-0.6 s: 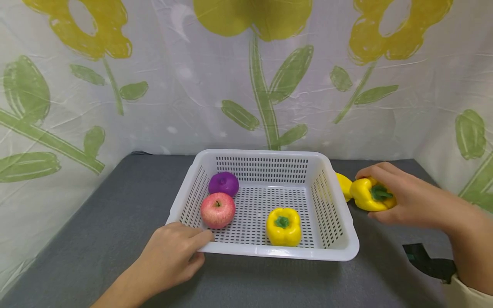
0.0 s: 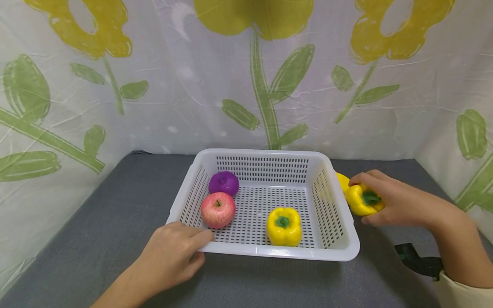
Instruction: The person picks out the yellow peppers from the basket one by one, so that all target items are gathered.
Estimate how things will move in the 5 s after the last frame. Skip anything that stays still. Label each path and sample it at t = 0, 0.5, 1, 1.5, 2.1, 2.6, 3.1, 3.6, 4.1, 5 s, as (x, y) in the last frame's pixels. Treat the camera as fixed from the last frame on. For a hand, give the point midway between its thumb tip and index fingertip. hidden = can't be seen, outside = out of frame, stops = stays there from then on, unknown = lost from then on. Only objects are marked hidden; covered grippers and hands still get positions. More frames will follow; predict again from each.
yellow bell pepper: (364, 199) (361, 203) (357, 206) (355, 207) stops
right hand: (350, 205) (348, 210) (337, 213) (335, 214) (333, 213) (345, 199) (313, 210) (289, 223) (281, 229) (274, 233)

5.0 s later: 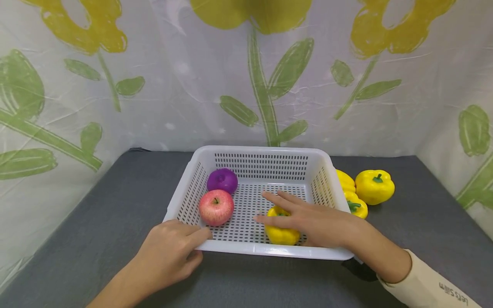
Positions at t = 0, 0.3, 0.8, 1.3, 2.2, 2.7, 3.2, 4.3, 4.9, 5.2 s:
yellow bell pepper: (283, 225) (283, 225) (288, 226) (290, 222) (302, 212) (323, 200) (347, 192) (382, 193) (390, 199) (391, 201)
right hand: (273, 232) (273, 236) (274, 239) (276, 236) (289, 225) (309, 213) (330, 203) (364, 197) (373, 197) (374, 198)

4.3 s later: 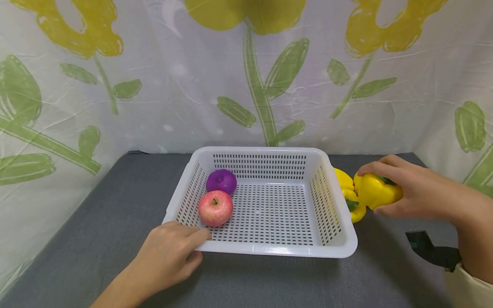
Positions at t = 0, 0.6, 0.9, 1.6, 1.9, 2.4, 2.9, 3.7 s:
yellow bell pepper: (380, 191) (388, 196) (389, 198) (389, 206) (389, 208) (387, 208) (386, 206) (379, 201)
yellow bell pepper: (370, 184) (370, 184) (370, 184) (371, 184) (371, 182) (371, 180) (359, 161) (337, 153)
right hand: (362, 195) (371, 195) (372, 195) (369, 203) (367, 205) (366, 206) (366, 204) (361, 198)

